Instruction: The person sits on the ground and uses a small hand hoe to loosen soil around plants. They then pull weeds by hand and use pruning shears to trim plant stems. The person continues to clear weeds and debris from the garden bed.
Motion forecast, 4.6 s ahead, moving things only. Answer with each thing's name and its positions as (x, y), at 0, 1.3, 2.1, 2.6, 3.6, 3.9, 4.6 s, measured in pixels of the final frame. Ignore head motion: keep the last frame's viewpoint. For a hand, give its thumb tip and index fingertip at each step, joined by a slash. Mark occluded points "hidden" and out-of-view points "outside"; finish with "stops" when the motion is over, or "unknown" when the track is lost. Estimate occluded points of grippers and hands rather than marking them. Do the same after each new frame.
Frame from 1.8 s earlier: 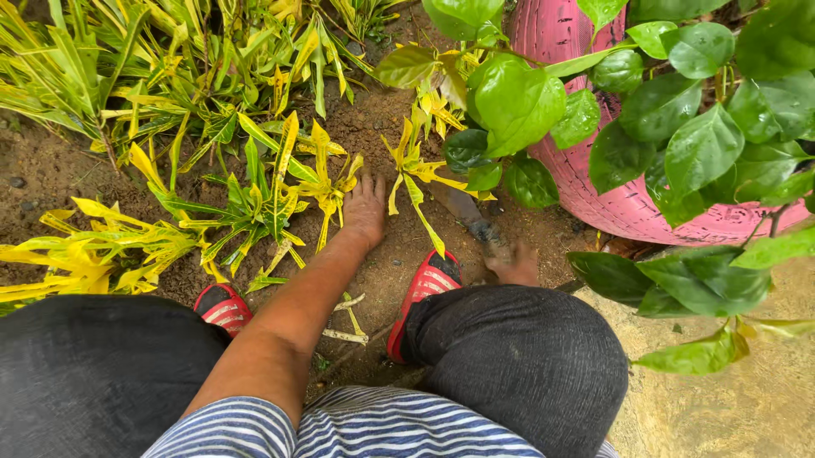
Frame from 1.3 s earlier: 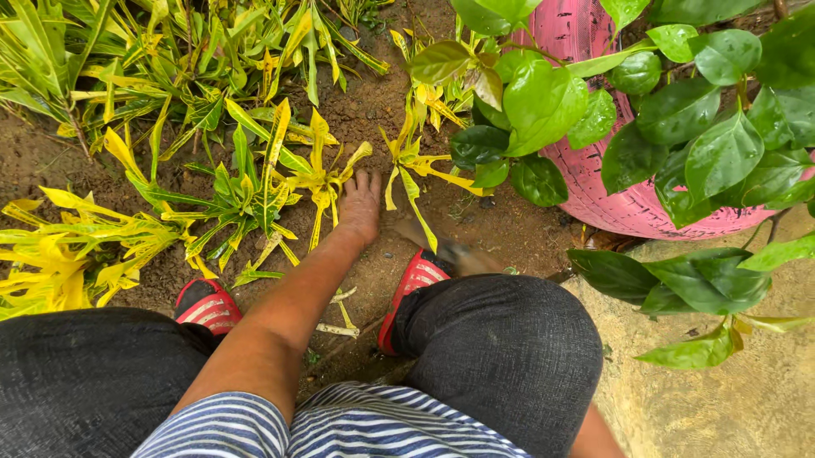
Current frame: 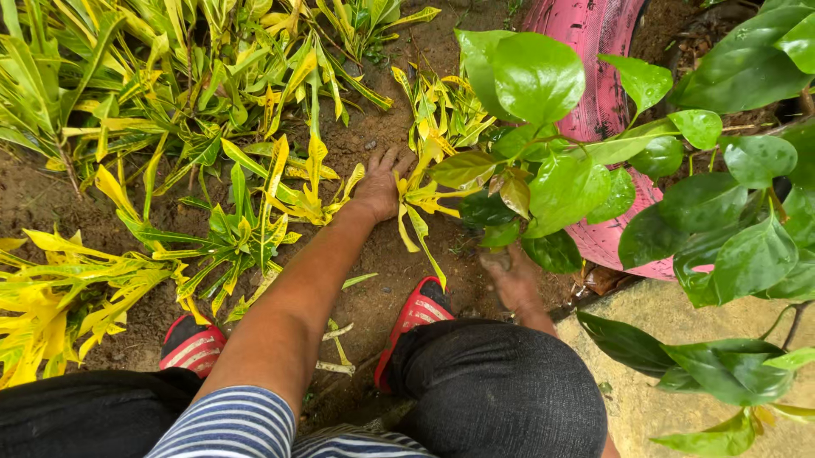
small hand hoe with metal blade: (492, 252) hidden (484, 251) (497, 272) (438, 284) (498, 273) (515, 245)
left hand: (409, 206)/(410, 159) (398, 199)/(409, 186) (374, 238)/(385, 193) (372, 257)/(372, 204) (372, 262)/(379, 212) (397, 232)/(392, 200) (395, 184)/(395, 175)
right hand: (485, 257)/(513, 238) (413, 209)/(410, 200) (486, 296)/(500, 273) (552, 346)/(566, 320) (516, 355)/(527, 334) (543, 342)/(556, 319) (522, 278)/(546, 253)

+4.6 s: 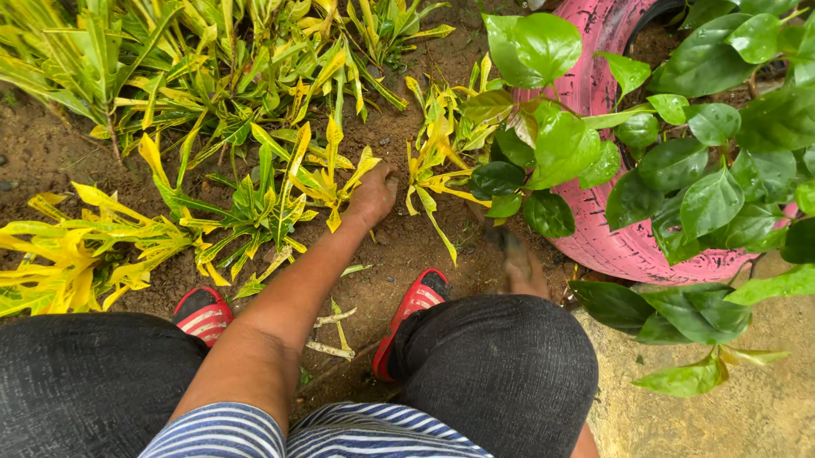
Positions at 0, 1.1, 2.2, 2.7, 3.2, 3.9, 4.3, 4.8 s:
small hand hoe with metal blade: (503, 238) (488, 220) (547, 265) (504, 231) (492, 232) (494, 226) (536, 233) (517, 223)
small bunch of yellow-green croton cuttings: (455, 112) (451, 102) (359, 99) stops
left hand: (394, 178)/(395, 171) (418, 120)/(412, 104) (410, 164)/(413, 122) (428, 177)/(431, 135) (431, 164)/(433, 126) (431, 162)/(432, 124) (426, 158)/(428, 121) (426, 159)/(425, 121)
right hand: (509, 269)/(531, 248) (481, 231)/(492, 208) (544, 251)/(534, 246) (500, 229)/(496, 232) (499, 227)/(492, 234) (495, 229)/(482, 241) (532, 239)/(540, 233) (525, 242)/(523, 245)

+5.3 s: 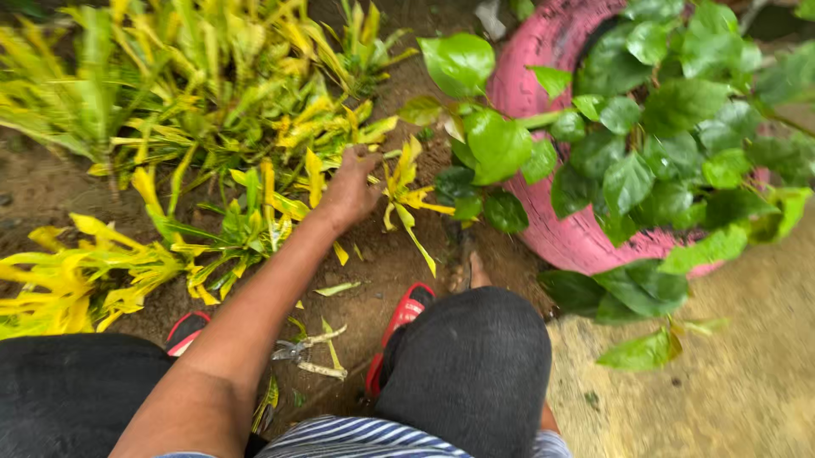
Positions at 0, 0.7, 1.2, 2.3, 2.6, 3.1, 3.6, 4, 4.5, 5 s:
small hand hoe with metal blade: (463, 244) (454, 226) (452, 229) (366, 260) (336, 299) (342, 290) stops
large croton cutting with long green leaves: (92, 102) (92, 102) (92, 102) (92, 102) (92, 102) (92, 102) (98, 85) (103, 68) (164, 138) (232, 57)
left hand: (382, 179)/(378, 146) (375, 179)/(371, 147) (370, 183)/(364, 152) (186, 142)/(167, 109) (148, 204)/(129, 174) (81, 183)/(60, 165) (129, 157)/(114, 163) (131, 159)/(137, 157) (135, 132)/(144, 126) (245, 174)/(253, 180)
right hand: (478, 249)/(471, 253) (452, 253)/(467, 226) (462, 244)/(472, 248) (427, 288)/(423, 227) (357, 289)/(359, 278) (315, 274)/(321, 257) (252, 261)/(253, 246) (253, 256)/(252, 242) (258, 240)/(257, 217) (297, 213)/(294, 202)

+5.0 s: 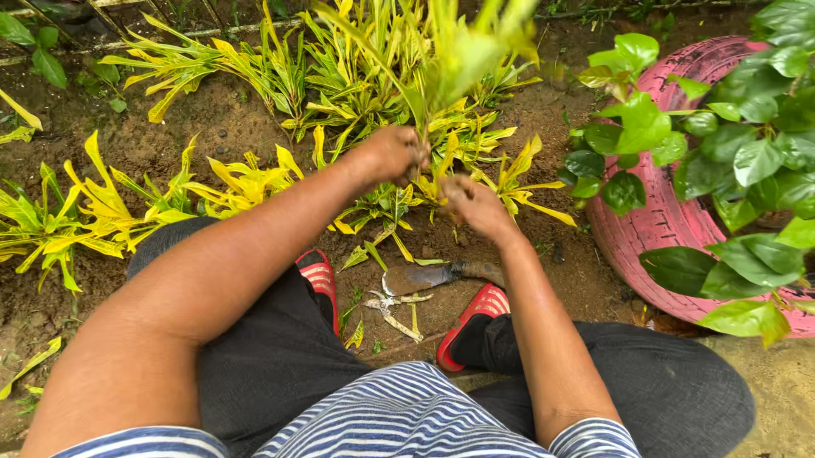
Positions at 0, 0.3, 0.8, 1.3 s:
large croton cutting with long green leaves: (448, 66) (504, 117) (458, 141) (411, 51)
left hand: (427, 149)/(428, 157) (452, 198)/(450, 206) (427, 238)/(426, 234) (369, 127)/(373, 134)
right hand: (447, 192)/(442, 187) (470, 174)/(458, 174) (436, 213)/(439, 215) (393, 174)/(392, 176)

